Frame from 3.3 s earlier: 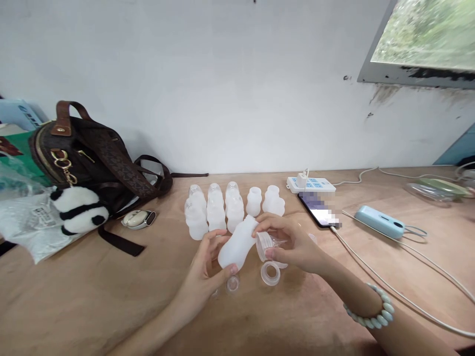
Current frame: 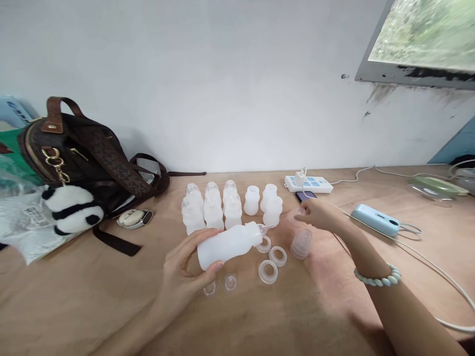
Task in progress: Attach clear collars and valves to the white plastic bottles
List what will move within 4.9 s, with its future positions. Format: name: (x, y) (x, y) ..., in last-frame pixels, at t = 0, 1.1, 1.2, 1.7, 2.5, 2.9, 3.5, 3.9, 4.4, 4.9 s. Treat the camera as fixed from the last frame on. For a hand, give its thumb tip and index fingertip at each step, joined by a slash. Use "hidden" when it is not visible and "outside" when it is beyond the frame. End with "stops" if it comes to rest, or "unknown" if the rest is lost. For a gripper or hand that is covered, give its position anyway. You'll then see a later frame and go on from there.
white plastic bottle: (225, 246) (233, 257) (234, 258) (259, 217) (252, 213) stops
clear screw collar: (254, 234) (263, 247) (264, 247) (269, 203) (256, 201) stops
clear screw collar: (263, 244) (263, 244) (263, 244) (263, 244) (263, 244) (260, 245) (236, 263) (230, 258) (233, 269) (229, 272)
clear nipple valve: (264, 229) (275, 246) (276, 246) (275, 197) hidden hidden hidden hidden hidden hidden
clear nipple valve: (193, 287) (193, 287) (193, 287) (193, 287) (193, 287) (196, 275) (233, 264) (241, 259) (243, 268) (242, 272)
clear dome cap: (296, 217) (277, 246) (278, 246) (275, 197) (257, 196) stops
left hand: (218, 257)/(220, 235) (226, 262)/(229, 245) (227, 262)/(231, 245) (207, 244)/(211, 228) (210, 274)/(215, 260) (191, 281)/(191, 273) (240, 271)/(233, 257) (237, 264)/(230, 249) (244, 286)/(239, 260) (238, 292)/(235, 265)
right hand: (296, 216)/(305, 217) (256, 266)/(253, 243) (256, 264)/(254, 242) (268, 213)/(268, 195) (266, 214)/(262, 210) (263, 246)/(263, 248) (240, 272)/(231, 255) (237, 274)/(241, 252) (241, 270)/(256, 282) (246, 272)/(260, 284)

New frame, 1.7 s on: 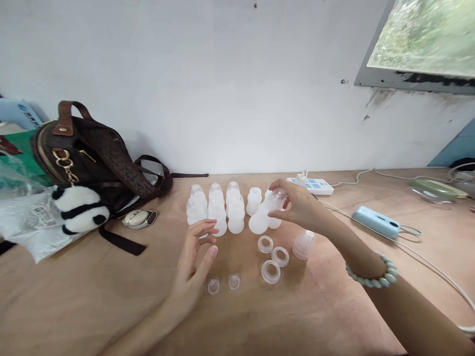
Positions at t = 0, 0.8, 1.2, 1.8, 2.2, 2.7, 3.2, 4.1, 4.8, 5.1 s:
clear screw collar: (272, 204) (259, 202) stops
clear screw collar: (265, 243) (265, 243) (263, 245) (241, 261) (236, 256) (239, 266) (235, 269) (284, 183) (256, 185) (257, 186)
clear nipple valve: (199, 284) (199, 284) (201, 273) (237, 263) (245, 258) (248, 267) (246, 270) (297, 184) hidden hidden
clear dome cap: (278, 198) (260, 197) stops
left hand: (213, 243)/(216, 228) (215, 272)/(219, 259) (196, 279)/(196, 272) (244, 270)/(237, 257) (242, 263)/(235, 248) (248, 284)/(244, 258) (243, 290)/(239, 263) (225, 248)/(230, 237) (221, 236)/(227, 236) (221, 237)/(227, 237)
right hand: (271, 214)/(271, 196) (268, 215)/(265, 211) (265, 247)/(266, 248) (245, 271)/(235, 254) (241, 272)/(245, 251) (246, 269)/(260, 280) (250, 271)/(264, 282) (284, 191)/(280, 181) (263, 191)/(257, 195) (261, 191)/(255, 193)

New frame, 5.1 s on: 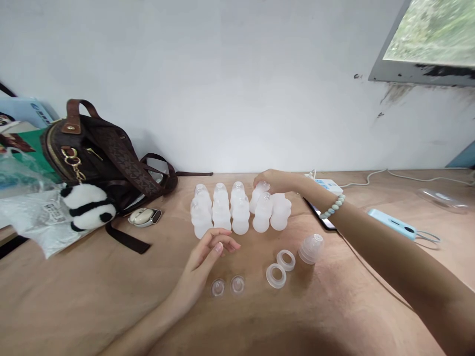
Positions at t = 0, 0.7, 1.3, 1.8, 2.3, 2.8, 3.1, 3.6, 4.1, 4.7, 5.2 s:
white plastic bottle: (258, 196) (238, 252) (238, 256) (240, 259) (236, 256) (238, 265) (234, 258) (231, 249) (236, 264) (239, 266) (268, 242)
clear screw collar: (263, 186) (267, 246) (265, 254) (267, 256) (264, 253) (269, 258) (265, 251) (258, 241) (268, 257) (270, 262) (277, 226)
clear nipple valve: hidden (278, 246) (277, 253) (276, 257) (275, 252) (280, 255) (276, 248) (269, 237) (280, 257) (283, 264) (281, 219)
clear dome cap: (314, 244) (314, 244) (314, 244) (314, 244) (314, 244) (314, 244) (318, 231) (323, 213) (284, 258) (285, 264) (281, 219)
left hand: (226, 239)/(231, 239) (237, 250)/(234, 243) (239, 256)/(237, 246) (240, 253)/(238, 249) (237, 247)/(237, 247) (236, 269)/(238, 256) (231, 260)/(231, 248) (227, 250)/(225, 241) (233, 267)/(234, 254) (235, 267)/(235, 255) (235, 259)/(239, 239)
right hand: (267, 191)/(261, 193) (257, 259)/(251, 236) (259, 256)/(262, 254) (263, 250)/(256, 231) (263, 268)/(260, 235) (260, 266)/(269, 256) (280, 241)/(277, 227) (306, 221)/(312, 217) (259, 288)/(255, 242) (264, 278)/(261, 249) (271, 235)/(277, 218)

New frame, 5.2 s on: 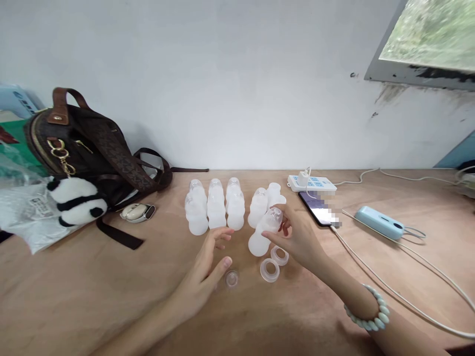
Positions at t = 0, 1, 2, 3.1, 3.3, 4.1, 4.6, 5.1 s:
white plastic bottle: (262, 237) (256, 191) stops
white plastic bottle: (278, 202) (278, 202) (278, 202) (278, 202) (278, 202) (278, 202) (278, 202) (260, 225)
clear screw collar: (271, 222) (257, 185) stops
clear screw collar: (280, 255) (280, 255) (256, 243) (239, 259) (239, 263) (235, 265) (278, 222) (284, 228)
clear nipple valve: hidden hidden (227, 258) (245, 261) (248, 262) (250, 266) (289, 225) (294, 228)
clear dome cap: (275, 215) (257, 181) stops
left hand: (229, 253)/(233, 234) (233, 260)/(240, 250) (235, 266)/(226, 256) (244, 269)/(243, 251) (248, 276)/(247, 252) (245, 289)/(242, 253) (226, 257)/(234, 234) (239, 264)/(238, 237)
right hand: (265, 230)/(272, 214) (258, 222)/(267, 231) (262, 250)/(250, 237) (249, 255)/(255, 271) (249, 256)/(256, 272) (243, 286)/(253, 269) (268, 230)/(274, 222) (279, 230)/(276, 232)

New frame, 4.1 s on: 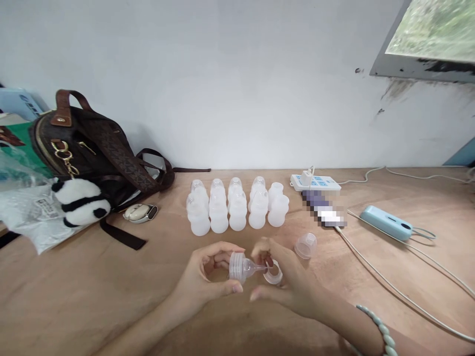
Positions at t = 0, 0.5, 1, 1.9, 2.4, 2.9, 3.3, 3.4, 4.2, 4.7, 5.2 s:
white plastic bottle: (278, 211) (278, 211) (262, 226) (234, 248) (236, 251) (240, 248) (241, 252) (243, 255) (240, 255) (232, 241) (235, 244)
clear screw collar: (237, 267) (281, 222) (286, 229) (265, 242) (266, 241) (266, 240) (267, 243) (268, 244) (266, 241) (256, 227) (259, 232)
clear nipple valve: (252, 268) (292, 225) (297, 229) (275, 239) (278, 239) (278, 237) (278, 240) (278, 241) (275, 237) (266, 222) (270, 227)
clear dome cap: (307, 244) (307, 244) (307, 244) (307, 244) (307, 244) (307, 244) (307, 244) (307, 244) (307, 244) (307, 244) (323, 224)
left hand: (248, 292)/(244, 255) (228, 259)/(236, 235) (242, 266)/(240, 238) (220, 236)/(232, 247) (229, 254)/(233, 244) (233, 254)/(238, 242) (236, 263)/(237, 244) (238, 268)/(238, 245) (232, 269)/(235, 244) (226, 251)/(227, 234) (229, 251)/(231, 235)
right hand: (246, 289)/(255, 271) (271, 231)/(277, 223) (281, 232)/(279, 233) (265, 254)/(260, 234) (263, 247)/(265, 240) (265, 248)/(266, 237) (264, 249)/(264, 235) (265, 241)/(265, 239) (273, 232)/(274, 237) (319, 225)/(319, 225) (310, 231)/(306, 221)

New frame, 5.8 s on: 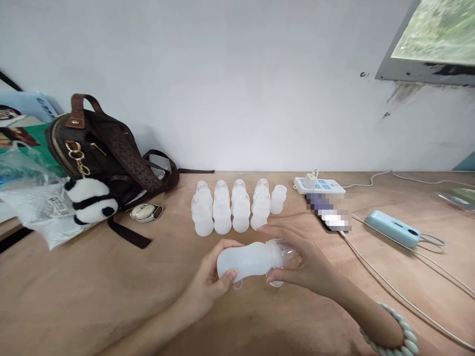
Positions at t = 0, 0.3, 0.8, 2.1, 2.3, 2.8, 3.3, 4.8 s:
white plastic bottle: (245, 261) (243, 261) (275, 235) (280, 212) stops
white plastic bottle: (278, 199) (278, 199) (278, 199) hidden hidden hidden hidden (247, 243)
clear screw collar: (273, 254) (273, 257) (296, 220) (283, 198) stops
clear screw collar: (275, 280) (275, 280) (275, 280) (274, 271) (268, 250) (245, 271) (251, 278) (252, 280)
clear nipple valve: (286, 254) (286, 259) (308, 215) hidden hidden hidden hidden hidden
clear nipple valve: (237, 284) (237, 284) (237, 284) (237, 277) (245, 269) (245, 271) (253, 277) (252, 277)
clear dome cap: (287, 254) (288, 260) (309, 215) (284, 193) stops
left hand: (240, 267)/(242, 252) (239, 268)/(240, 252) (236, 261)/(240, 236) (233, 285)/(238, 276) (247, 282)/(247, 267) (254, 294)/(251, 259) (260, 296)/(252, 281) (239, 290)/(222, 240)
right hand: (264, 276)/(257, 235) (265, 275)/(259, 241) (289, 232)/(299, 210) (275, 278)/(274, 268) (265, 264)/(262, 248) (249, 273)/(245, 262) (254, 270)/(255, 284) (276, 228)/(279, 236)

